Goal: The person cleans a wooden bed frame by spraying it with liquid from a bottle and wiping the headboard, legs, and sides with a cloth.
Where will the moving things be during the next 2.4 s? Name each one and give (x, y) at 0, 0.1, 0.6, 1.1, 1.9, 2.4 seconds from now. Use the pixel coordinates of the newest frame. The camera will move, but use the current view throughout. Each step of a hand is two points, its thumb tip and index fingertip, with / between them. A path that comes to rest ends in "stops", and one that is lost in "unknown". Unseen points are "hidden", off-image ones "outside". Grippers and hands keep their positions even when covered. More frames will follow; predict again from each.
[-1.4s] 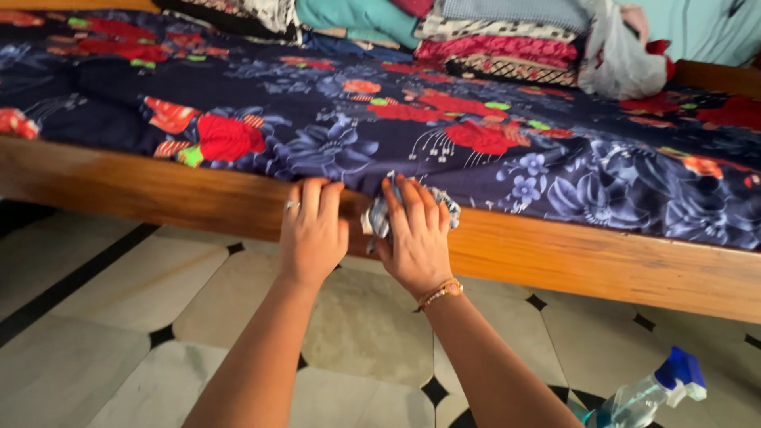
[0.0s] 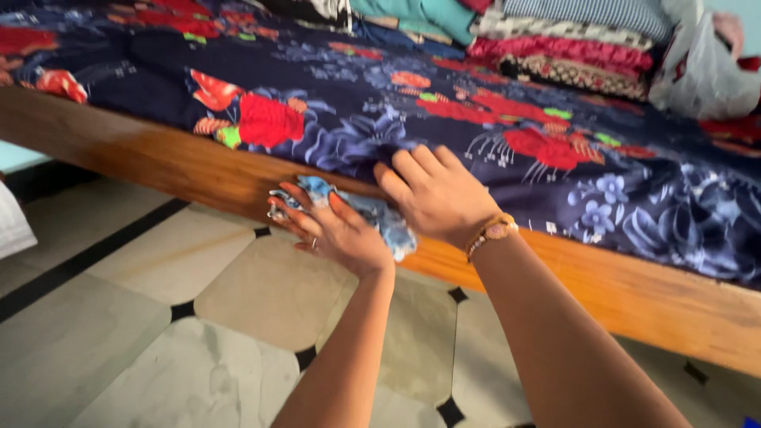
blue and white patterned cloth: (351, 213) (355, 219) (306, 148) (290, 152) (295, 187) (397, 172)
left hand: (337, 194)/(293, 184) (347, 200)/(298, 194) (299, 125)/(250, 99) (271, 135)/(209, 133) (274, 185)/(244, 208) (412, 209)/(409, 163)
right hand: (401, 198)/(383, 169) (397, 191)/(381, 161) (416, 180)/(422, 153) (411, 178)/(420, 154) (402, 176)/(413, 149) (422, 201)/(436, 148)

